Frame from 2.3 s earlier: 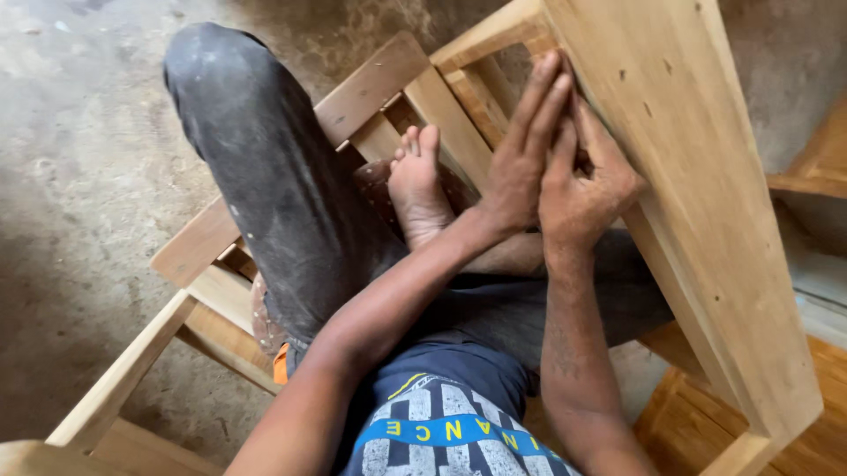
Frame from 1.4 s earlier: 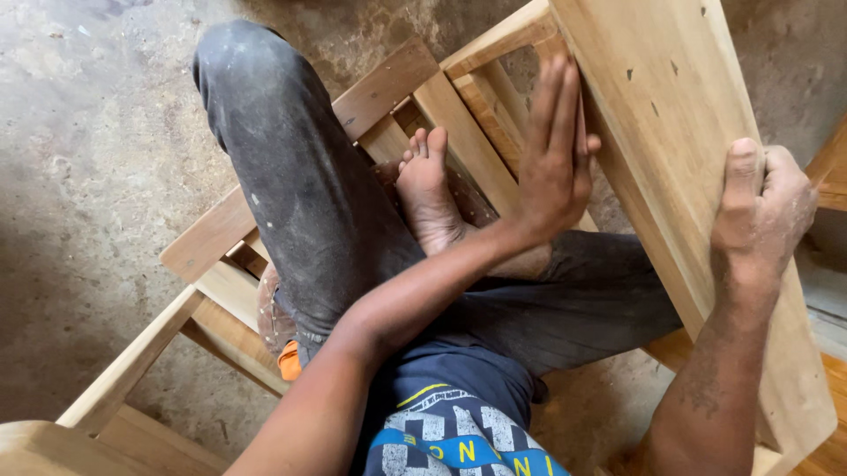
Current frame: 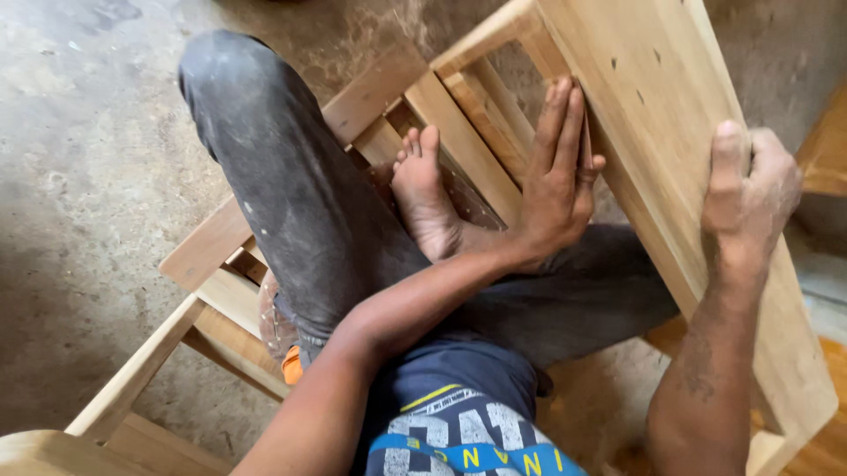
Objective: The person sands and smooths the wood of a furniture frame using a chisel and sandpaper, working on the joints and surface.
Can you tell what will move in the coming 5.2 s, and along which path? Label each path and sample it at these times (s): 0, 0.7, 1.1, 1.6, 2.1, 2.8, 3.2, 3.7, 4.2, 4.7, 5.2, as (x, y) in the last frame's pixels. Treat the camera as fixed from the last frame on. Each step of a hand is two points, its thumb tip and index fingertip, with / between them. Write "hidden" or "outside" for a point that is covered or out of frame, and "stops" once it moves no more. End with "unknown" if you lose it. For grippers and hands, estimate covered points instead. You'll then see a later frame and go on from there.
folded brown sandpaper: (585, 135) (577, 147) (584, 106) (623, 56) (578, 17) outside outside (576, 14) (588, 29) (603, 49) (613, 70)
left hand: (598, 134)/(566, 85) (554, 137)/(554, 123) (556, 115)/(580, 81) (506, 75)/(532, 65) (507, 30)/outside (512, 38)/outside (515, 48)/(499, 5) (515, 59)/(506, 20) (512, 47)/(498, 9) (503, 45)/(495, 2) (511, 42)/(500, 6)
right hand: (727, 130)/(730, 163) (606, 190)/(637, 154) (603, 114)/(600, 81) (588, 56)/(638, 31) (550, 12)/(589, 3) outside outside (558, 28)/outside (571, 31)/outside (571, 55)/outside (578, 61)/(631, 19)

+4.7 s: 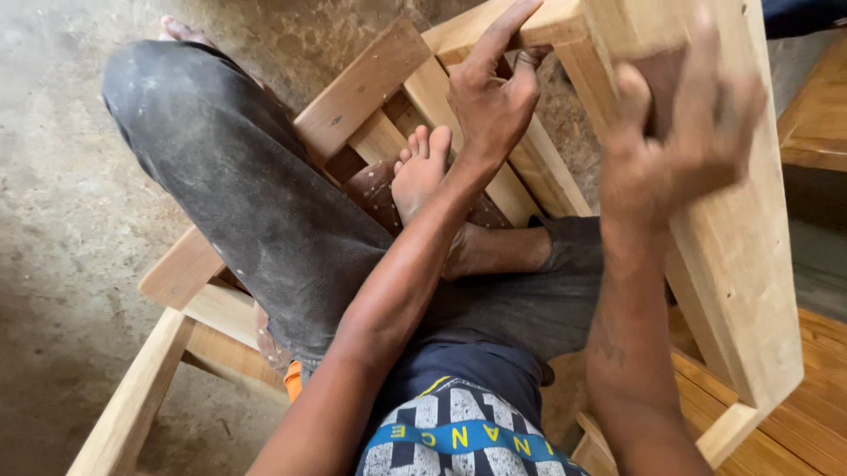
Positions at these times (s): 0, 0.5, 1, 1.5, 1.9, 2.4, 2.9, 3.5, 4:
folded brown sandpaper: (660, 89) (669, 117) (708, 172) (703, 199) (732, 191) (646, 30) (632, 33) (629, 50) (626, 36)
left hand: (526, 44)/outside (538, 45)/(531, 4) (536, 56)/(530, 18) (660, 205)/(676, 176) (526, 72)/(511, 3) (533, 45)/outside (528, 49)/outside (533, 67)/(541, 10) (513, 56)/outside
right hand: (620, 91)/(699, 25) (628, 100)/(702, 59) (692, 150)/(736, 120) (742, 206)/(706, 145) (683, 169)/(729, 176) (613, 62)/(687, 7) (624, 88)/(709, 15) (601, 76)/outside (596, 70)/(672, 0)

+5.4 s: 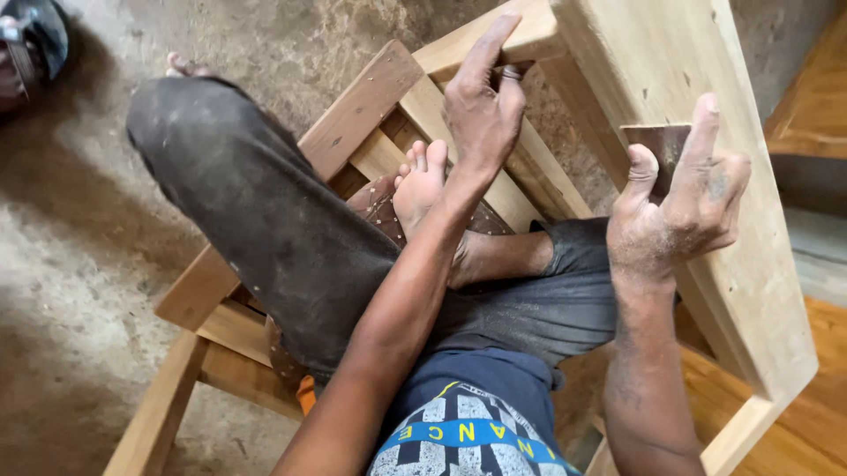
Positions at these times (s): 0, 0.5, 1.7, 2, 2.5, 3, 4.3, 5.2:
folded brown sandpaper: (663, 156) (644, 129) (599, 58) (596, 67) (585, 38) hidden (753, 120) hidden
left hand: (508, 70)/(509, 17) (505, 68)/(506, 21) (513, 71)/(508, 31) (513, 76)/(508, 39) (499, 63)/(498, 25) (495, 52)/(488, 2) outside (423, 137)/(400, 143)
right hand: (622, 139)/(696, 93) (611, 115)/(693, 62) (577, 92)/(655, 23) (571, 87)/(644, 13) (588, 109)/(662, 42) (547, 36)/outside (738, 124)/(727, 114) (745, 111)/(715, 96)

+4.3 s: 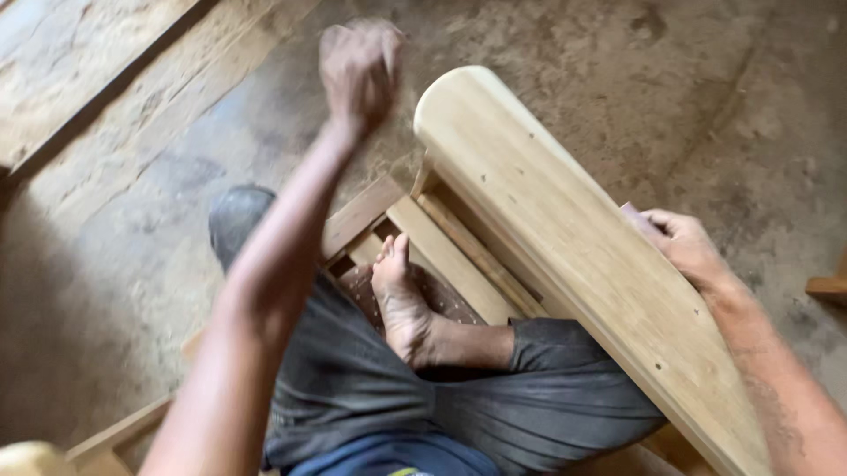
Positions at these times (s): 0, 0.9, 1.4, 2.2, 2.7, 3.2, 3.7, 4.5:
folded brown sandpaper: (643, 223) hidden hidden (612, 146) (593, 167) (622, 142) (427, 128) (379, 128)
left hand: (388, 71)/(395, 55) (396, 243)/(386, 250) (354, 272)/(347, 277) (375, 250)/(363, 229) (433, 135)/(435, 112) (381, 148)/(376, 138) (376, 126)/(398, 140) (405, 124)/(431, 132)
right hand: (627, 226)/(626, 223) (635, 218)/(617, 212) (624, 186)/(612, 193) (613, 151)/(609, 145) (593, 169)/(587, 164) (598, 145)/(604, 144) (418, 133)/(425, 117) (363, 138)/(397, 125)

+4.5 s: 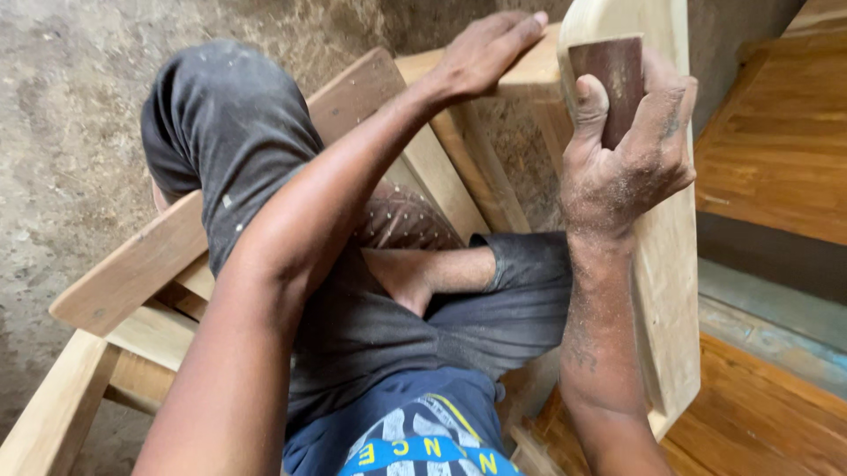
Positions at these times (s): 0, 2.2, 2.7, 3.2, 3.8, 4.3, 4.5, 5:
folded brown sandpaper: (613, 87) (774, 284) (737, 302) (723, 290) (676, 250) (647, 140) (643, 166) (626, 176)
left hand: (539, 16)/(536, 23) outside (629, 132)/(691, 106) (532, 27)/(525, 23) (576, 24)/(567, 7) (586, 27)/outside (584, 21)/(584, 20) (585, 35)/(580, 43)
right hand: (589, 104)/(636, 88) (790, 293)/(813, 261) (770, 302)/(773, 264) (714, 281)/(729, 268) (651, 229)/(687, 241) (620, 151)/(697, 97) (612, 165)/(685, 113) (602, 154)/(651, 120)

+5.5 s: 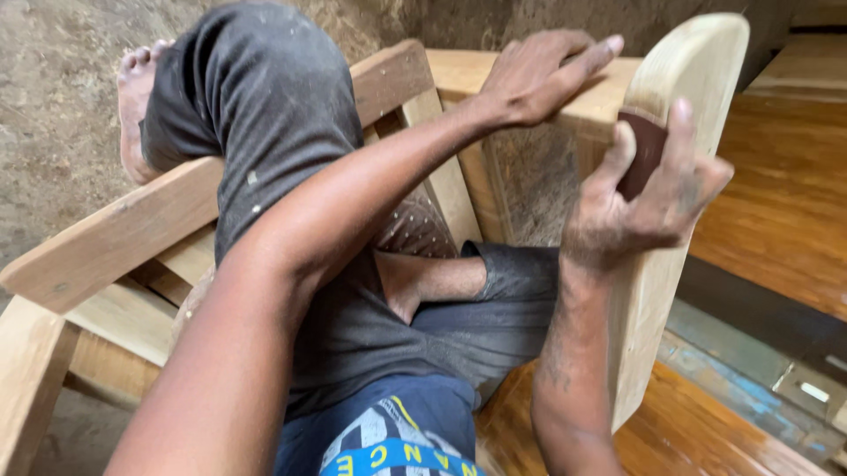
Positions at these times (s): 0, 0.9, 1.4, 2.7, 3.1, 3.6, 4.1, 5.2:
folded brown sandpaper: (643, 153) (635, 171) (630, 171) (632, 191) (633, 183) (636, 143) (648, 126) (738, 330)
left hand: (615, 39)/(592, 57) (596, 37)/(581, 49) (595, 51)/(580, 52) (603, 58)/(586, 64) (602, 60)/(587, 68) (597, 57)/(587, 69) (596, 61)/(584, 65) (714, 306)/(775, 259)
right hand: (619, 130)/(681, 113) (611, 142)/(670, 155) (599, 145)/(657, 159) (598, 170)/(656, 180) (600, 151)/(654, 177) (596, 131)/(656, 140) (613, 110)/(675, 116) (741, 315)/(750, 311)

